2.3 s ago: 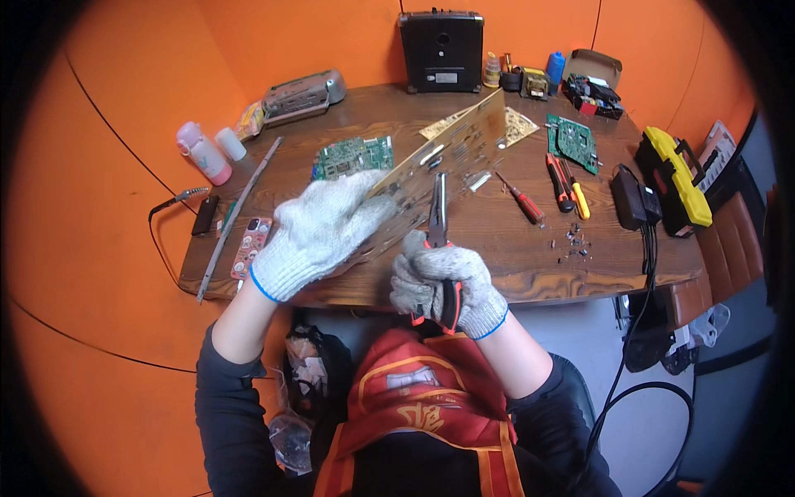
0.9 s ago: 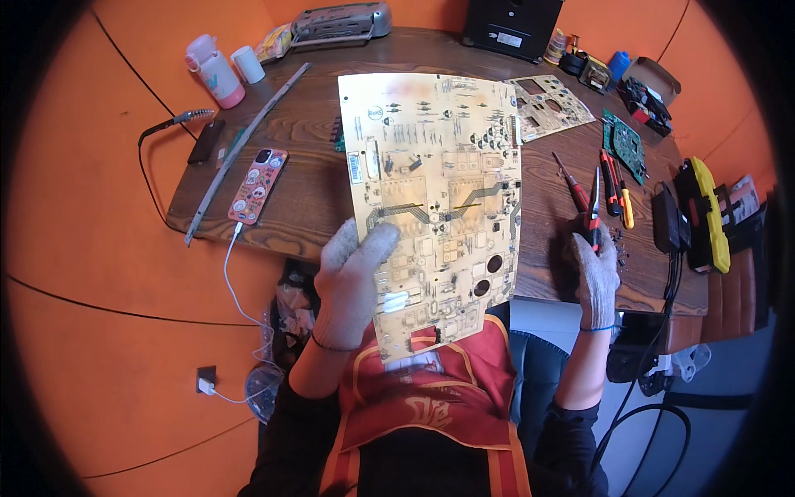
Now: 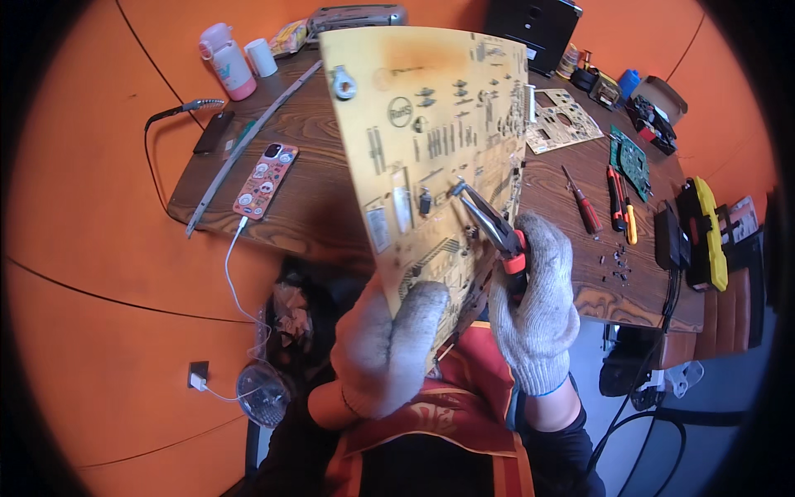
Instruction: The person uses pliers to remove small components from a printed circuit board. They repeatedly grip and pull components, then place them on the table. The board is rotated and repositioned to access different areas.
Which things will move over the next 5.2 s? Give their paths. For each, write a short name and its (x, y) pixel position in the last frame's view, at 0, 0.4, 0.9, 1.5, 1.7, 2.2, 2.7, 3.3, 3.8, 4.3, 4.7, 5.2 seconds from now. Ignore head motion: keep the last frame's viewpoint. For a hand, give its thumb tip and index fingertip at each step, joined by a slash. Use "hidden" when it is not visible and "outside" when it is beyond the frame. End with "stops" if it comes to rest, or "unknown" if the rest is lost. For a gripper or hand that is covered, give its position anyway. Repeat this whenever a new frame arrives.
large tan circuit board: (457, 211) (466, 209) (446, 209) (450, 211) (456, 210) (452, 211) (397, 212) (358, 221) (280, 227) (254, 235) (330, 225) (332, 213)
red-handled needle-nose pliers: (509, 248) (507, 248) (493, 253) (491, 301) (506, 311) (458, 342) (587, 258) (589, 264) (598, 239) (508, 176) (606, 222) (542, 172)
red-handled screwdriver: (583, 204) (583, 204) (583, 204) (583, 204) (583, 204) (583, 204) (583, 204) (583, 204) (583, 204) (583, 204) (578, 199) (571, 164)
left hand: (434, 295)/(420, 243) (456, 307)/(428, 248) (452, 294)/(421, 239) (440, 314)/(418, 257) (435, 310)/(401, 235) (395, 307)/(375, 260) (333, 264)/(338, 243) (288, 259)/(289, 233) (209, 264)/(228, 241) (189, 266)/(209, 246) (259, 234)/(292, 216) (261, 223)/(276, 218)
right hand: (511, 267)/(529, 222) (507, 253)/(528, 216) (485, 267)/(502, 228) (475, 361)/(474, 333) (507, 378)/(483, 347) (515, 393)/(461, 379) (603, 278)/(590, 272) (579, 284)/(574, 247) (566, 256)/(571, 220) (485, 194)/(485, 175) (576, 235)/(586, 212) (516, 195)/(519, 173)

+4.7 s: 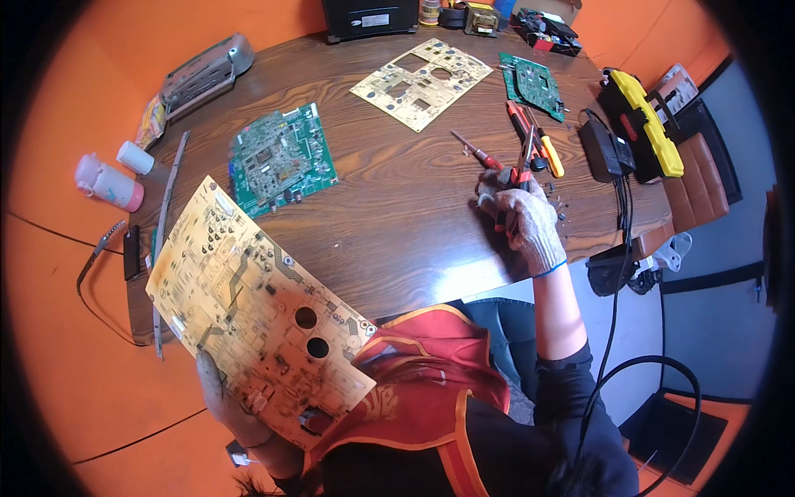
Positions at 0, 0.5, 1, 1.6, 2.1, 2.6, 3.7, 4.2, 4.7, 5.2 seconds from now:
large tan circuit board: (251, 313) (250, 296) (261, 286) (271, 287) (271, 267) (256, 280) (283, 265) (283, 264) (319, 241) (321, 239)
red-handled needle-nose pliers: (523, 171) (435, 146) (479, 165) (481, 143) (482, 251) (556, 214) (614, 205) (627, 210) (612, 153) (592, 160)
red-handled screwdriver: (484, 158) (480, 120) stops
yellow-handled screwdriver: (549, 150) (549, 150) (549, 150) (549, 150) (549, 150) (549, 150) (549, 150) (549, 150) (562, 132) (579, 135)
pile of small electronic components: (558, 205) (558, 205) (558, 205) (558, 205) (558, 205) (558, 205) (567, 185) (586, 170) stops
left hand: (202, 355)/(219, 321) (198, 345)/(210, 324) (202, 338)/(207, 317) (205, 330)/(216, 306) (210, 315)/(220, 285) (206, 330)/(204, 310) (269, 330)/(218, 299) (223, 305)/(222, 287) (241, 271)/(259, 256) (243, 264)/(265, 252)
right hand: (493, 199)/(497, 169) (416, 183)/(411, 157) (455, 193)/(453, 170) (458, 164)/(464, 154) (482, 299)/(459, 261) (537, 244)/(527, 216) (603, 228)/(591, 203) (615, 215)/(610, 197) (599, 161)/(590, 152) (586, 171)/(582, 170)

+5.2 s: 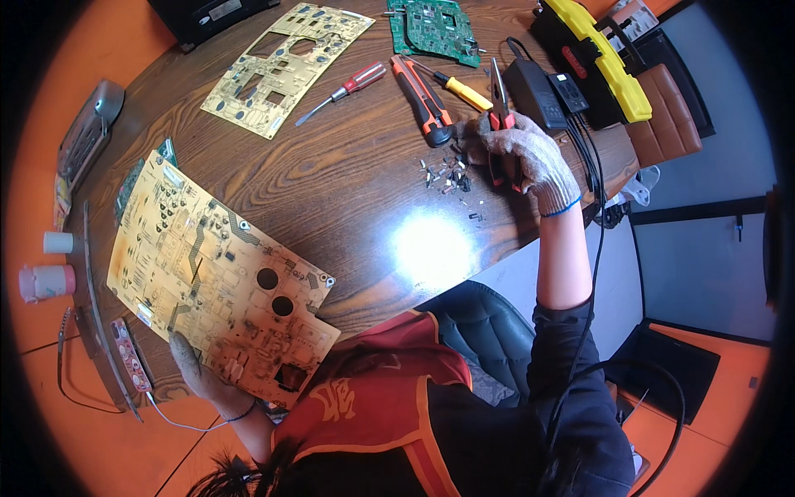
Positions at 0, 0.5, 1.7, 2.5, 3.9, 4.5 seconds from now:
large tan circuit board: (214, 280) (217, 277) (224, 275) (223, 282) (230, 281) (232, 282)
red-handled needle-nose pliers: (502, 114) (542, 134) (563, 235) (541, 137) (478, 122) (626, 169)
left hand: (175, 337)/(183, 308) (176, 337)/(184, 307) (183, 339)/(189, 311) (185, 342)/(192, 312) (190, 342)/(202, 310) (196, 350)/(204, 317)
right hand: (489, 133)/(489, 123) (525, 149)/(519, 135) (557, 222)/(556, 211) (522, 155)/(521, 135) (471, 153)/(468, 136) (606, 169)/(609, 156)

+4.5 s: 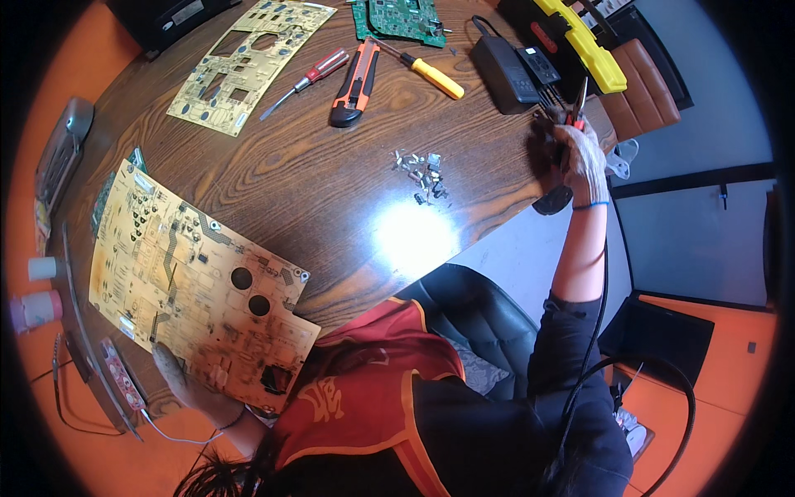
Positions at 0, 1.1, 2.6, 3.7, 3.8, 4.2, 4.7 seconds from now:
red-handled needle-nose pliers: (576, 122) (581, 137) (412, 198) (337, 131) (391, 140) (463, 172) (536, 180)
left hand: (163, 355)/(169, 322) (170, 358)/(167, 334) (167, 355)/(172, 316) (170, 349)/(178, 304) (171, 350)/(180, 302) (171, 350)/(178, 308) (173, 351)/(181, 308)
right hand: (556, 125)/(557, 113) (561, 142)/(555, 130) (407, 233)/(382, 208) (308, 156)/(314, 137) (361, 161)/(355, 132) (445, 192)/(434, 170) (526, 181)/(521, 170)

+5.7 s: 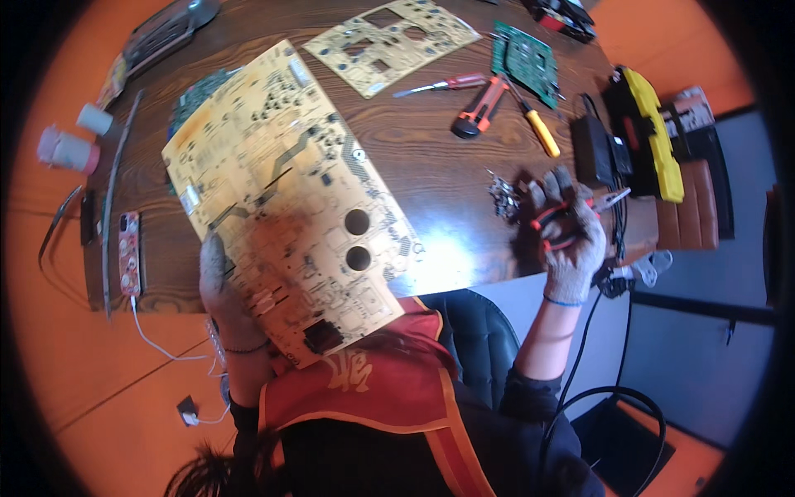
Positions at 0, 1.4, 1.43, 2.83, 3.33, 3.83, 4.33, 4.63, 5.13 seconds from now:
large tan circuit board: (288, 199) (299, 211) (299, 212) (182, 193) (164, 195) (170, 212) (192, 206) (185, 183) (194, 175)
red-handled needle-nose pliers: (590, 206) (507, 235) (501, 237) (373, 175) (348, 167) (343, 177) (342, 198) (321, 228) (433, 180)
pile of small electronic components: (507, 198) (484, 199) stops
left hand: (217, 238)/(248, 209) (238, 229)/(247, 215) (238, 229)/(247, 216) (215, 248)/(185, 242) (220, 273)/(187, 260) (230, 271)/(188, 268) (234, 275)/(224, 233) (225, 261)/(201, 246) (173, 248)/(181, 214)
right hand: (583, 207)/(581, 188) (471, 245)/(481, 207) (468, 244)/(477, 208) (396, 173)/(388, 144) (372, 174)/(368, 148) (366, 193)/(371, 175) (345, 213)/(365, 195) (327, 268)/(339, 268) (396, 204)/(401, 189)

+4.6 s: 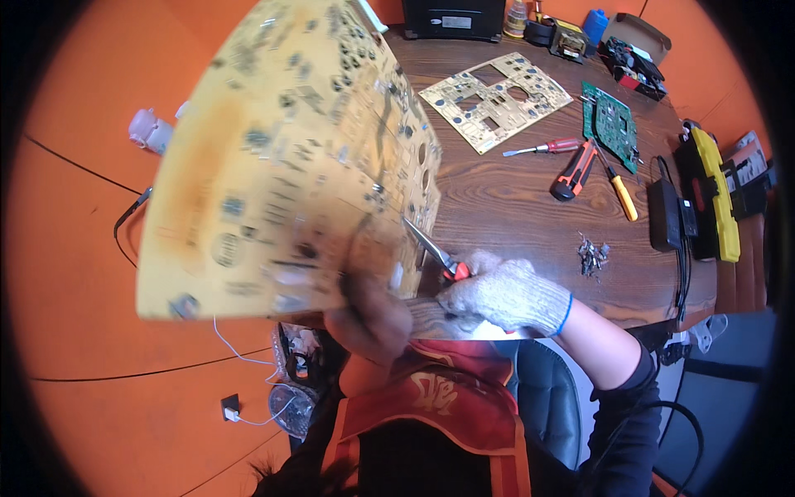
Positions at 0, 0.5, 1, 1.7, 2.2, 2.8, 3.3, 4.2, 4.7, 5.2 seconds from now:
large tan circuit board: (342, 180) (334, 186) (335, 189) (392, 210) (411, 222) (426, 227) (435, 228) (445, 226) (457, 247) (468, 259)
red-handled needle-nose pliers: (452, 266) (557, 230) (538, 236) (571, 230) (598, 224) (595, 224) (575, 235) (543, 218) (531, 159) (558, 138)
left hand: (359, 271)/(339, 248) (293, 246)/(301, 223) (277, 243)/(301, 226) (301, 249)/(330, 231) (323, 254)/(356, 242) (337, 264)/(345, 241) (353, 260)/(353, 240) (388, 249)/(405, 234) (400, 258)/(417, 244) (454, 253)/(441, 235)
right hand: (454, 305)/(460, 310) (528, 249)/(526, 240) (517, 252)/(516, 234) (575, 237)/(577, 192) (611, 233)/(614, 186) (612, 232)/(612, 185) (589, 234)/(589, 192) (567, 219)/(555, 168) (567, 142)/(528, 101) (591, 98)/(564, 57)

